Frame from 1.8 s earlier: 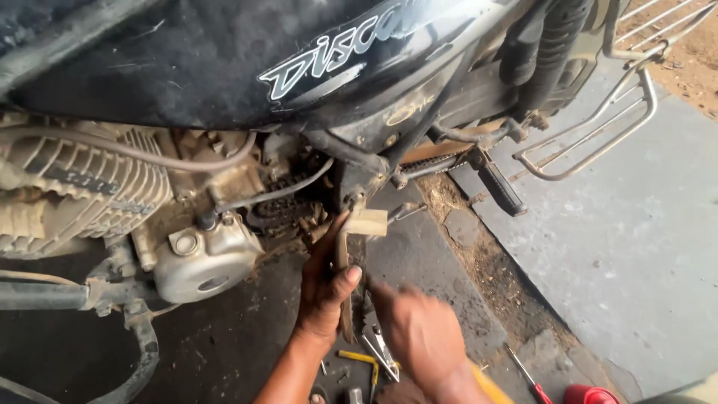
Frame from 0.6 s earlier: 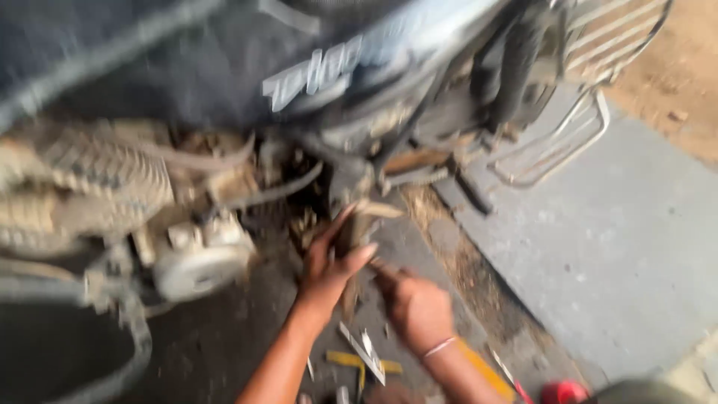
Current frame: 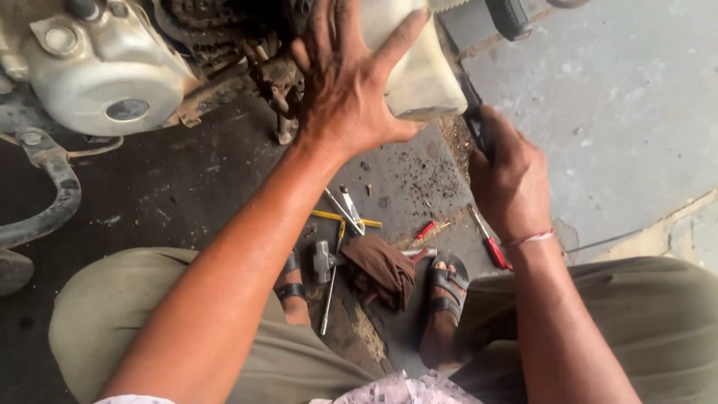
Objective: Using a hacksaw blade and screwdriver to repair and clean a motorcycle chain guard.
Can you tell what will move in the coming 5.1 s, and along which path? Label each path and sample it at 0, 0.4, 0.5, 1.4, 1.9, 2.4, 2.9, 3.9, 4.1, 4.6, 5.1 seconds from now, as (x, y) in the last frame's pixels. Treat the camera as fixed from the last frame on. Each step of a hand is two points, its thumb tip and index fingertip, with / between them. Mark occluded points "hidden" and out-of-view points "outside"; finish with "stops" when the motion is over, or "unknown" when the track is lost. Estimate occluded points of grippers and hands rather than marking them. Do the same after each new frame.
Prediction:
dirty silver chain guard cover: (413, 65) (396, 37) (368, 23) (250, 68) (252, 81) (254, 78) (257, 74) (271, 80) (276, 83) (291, 97) (300, 97)
flat metal scraper blade: (471, 103) (486, 117) (484, 124) (316, 153) (295, 193) (280, 179) (273, 139) (293, 180) (295, 187) (309, 190) (311, 190)
left hand: (416, 129)/(413, 20) (410, 102)/outside (391, 84)/outside (178, 41)/outside (193, 25)/(232, 33) (165, 14)/(200, 34) (165, 6)/(206, 29) (273, 27)/(240, 32) outside/(234, 27) outside/(274, 9) (280, 14)/(294, 21)
right hand: (482, 154)/(484, 109) (490, 132)/(490, 101) (480, 140)/(485, 109) (355, 199)/(331, 161) (319, 227)/(311, 194) (305, 213)/(299, 183) (304, 179)/(292, 146) (316, 210)/(311, 184) (318, 212)/(314, 189) (318, 216)/(317, 184) (329, 214)/(319, 198)

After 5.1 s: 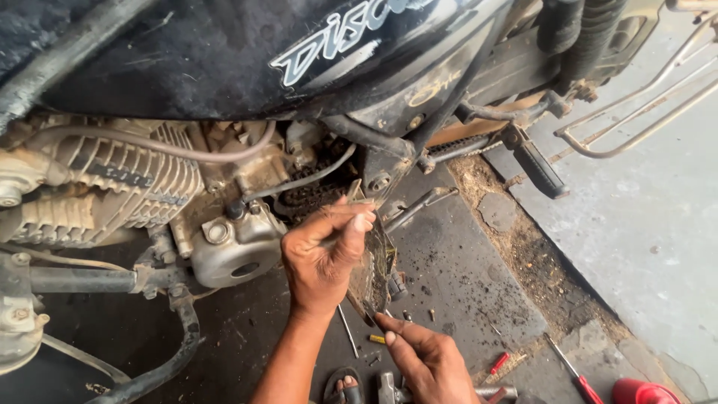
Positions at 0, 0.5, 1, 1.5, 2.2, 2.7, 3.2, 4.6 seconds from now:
dirty silver chain guard cover: (374, 267) (368, 268) (356, 261) (349, 259) (347, 255) (342, 258) (342, 257) (352, 246)
flat metal scraper blade: (375, 316) (371, 305) (361, 286) (360, 301) (352, 299) (352, 295) (350, 282) (343, 273)
left hand: (363, 221)/(370, 217) (348, 218)/(355, 213) (335, 218)/(341, 210) (328, 212)/(340, 205) (325, 208)/(340, 205) (328, 213)/(342, 206) (330, 211)/(344, 204) (321, 199)/(340, 207)
right hand: (390, 340)/(381, 323) (383, 319)/(376, 303) (373, 306)/(368, 290) (381, 329)/(370, 308) (370, 329)/(361, 302) (376, 325)/(368, 301) (370, 315)/(361, 287) (374, 310)/(359, 271)

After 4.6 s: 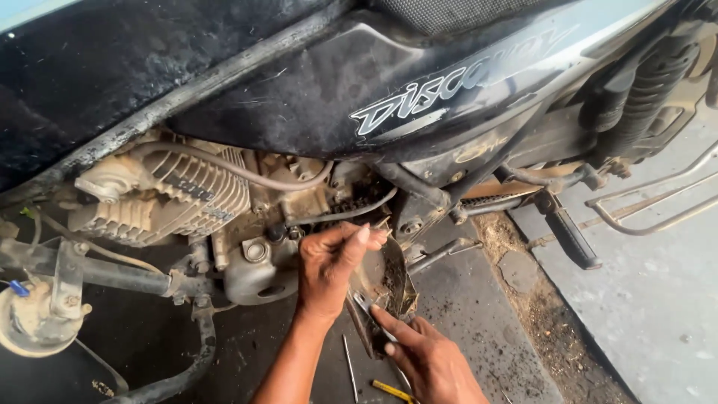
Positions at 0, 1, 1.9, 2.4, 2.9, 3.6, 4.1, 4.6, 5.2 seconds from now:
flat metal scraper blade: (365, 305) (374, 317) (356, 277) (367, 312) (379, 318) (376, 325) (353, 292) (347, 287) (358, 283)
left hand: (360, 232)/(374, 241) (357, 227)/(377, 244) (351, 232)/(376, 247) (349, 231)/(373, 247) (352, 232)/(376, 247) (349, 228)/(375, 243) (320, 230)/(366, 251) (318, 231)/(370, 255) (326, 233)/(377, 253)
right hand: (392, 347)/(381, 306) (396, 347)/(389, 319) (376, 318)/(370, 292) (386, 339)/(382, 313) (395, 336)/(388, 309) (389, 341)/(385, 316) (379, 330)/(368, 298) (382, 334)/(369, 301) (375, 326)/(370, 296)

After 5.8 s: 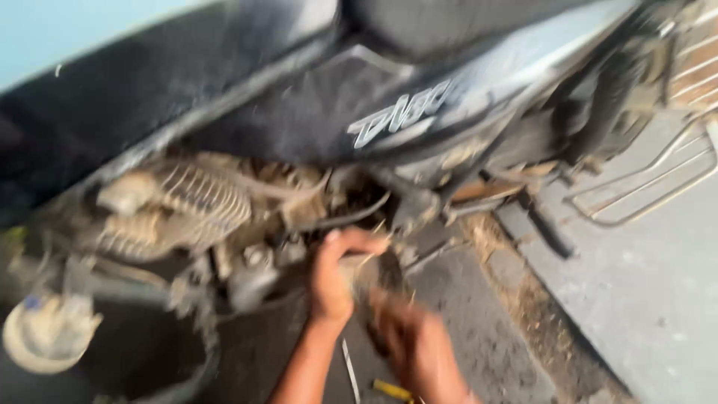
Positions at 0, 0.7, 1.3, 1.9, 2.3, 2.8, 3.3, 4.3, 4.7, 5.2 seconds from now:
dirty silver chain guard cover: (376, 278) (369, 283) (369, 288) (377, 295) (372, 292) (377, 303) (367, 290) (375, 292) (384, 291) (386, 290)
flat metal scraper blade: (365, 292) (357, 280) (362, 318) (402, 372) (392, 371) (354, 363) (393, 355) (368, 304) (443, 342) (417, 309)
left hand: (327, 242)/(371, 253) (330, 245)/(373, 258) (324, 246)/(368, 262) (362, 254)/(377, 265) (354, 247)/(365, 253) (363, 244)/(372, 246) (354, 239)/(368, 245) (356, 243)/(376, 251) (389, 236)/(396, 246) (387, 229)/(393, 247)
right hand: (381, 327)/(375, 305) (376, 312)/(371, 293) (383, 339)/(373, 313) outside/(420, 386) outside/(407, 377) (384, 395)/(376, 368) (413, 388)/(409, 362) (391, 343)/(386, 319) (456, 380)/(459, 354) (426, 343)/(426, 316)

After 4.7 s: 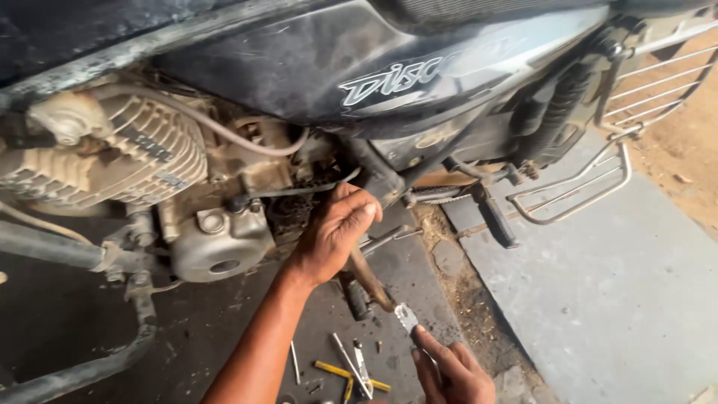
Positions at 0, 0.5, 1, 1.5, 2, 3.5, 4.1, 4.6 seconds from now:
dirty silver chain guard cover: (361, 264) (363, 262) (368, 256) (365, 261) (361, 260) (361, 263) (372, 254) (354, 278)
flat metal scraper blade: (407, 320) (387, 285) (367, 282) (383, 288) (374, 271) (375, 268) (433, 296) (438, 292)
left hand: (372, 207)/(376, 219) (370, 199)/(372, 219) (377, 206)/(375, 221) (376, 199)/(376, 219) (378, 204)/(377, 220) (373, 209)/(379, 226) (372, 201)/(367, 214) (337, 207)/(327, 229)
right hand: (417, 356)/(422, 331) (394, 319)/(397, 292) (381, 329)/(378, 302) (390, 324)/(395, 299) (387, 315)/(389, 291) (385, 311)/(388, 284) (435, 329)/(442, 306) (441, 323)/(450, 297)

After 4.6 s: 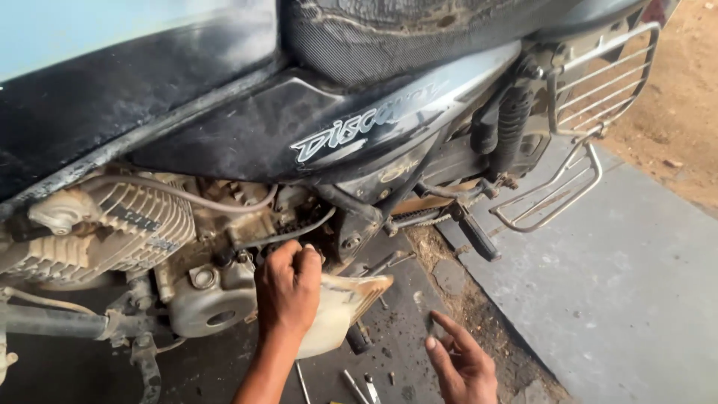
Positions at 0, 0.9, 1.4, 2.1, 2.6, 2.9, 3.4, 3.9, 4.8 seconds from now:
flat metal scraper blade: (424, 312) (350, 309) (359, 286) (341, 298) (347, 289) (366, 294) (364, 295) (350, 292) (401, 308)
left hand: (310, 247)/(305, 268) (303, 255)/(303, 276) (301, 258)/(300, 278) (305, 257)/(303, 275) (307, 259)/(304, 277) (313, 262)/(308, 275) (323, 264)/(314, 275) (318, 252)/(310, 273) (304, 263)/(313, 268)
right hand: (430, 341)/(436, 315) (354, 334)/(356, 311) (357, 316)/(361, 295) (353, 325)/(355, 302) (364, 315)/(361, 290) (377, 311)/(375, 288) (377, 312)/(376, 287) (356, 317)/(358, 292) (409, 336)/(413, 313)

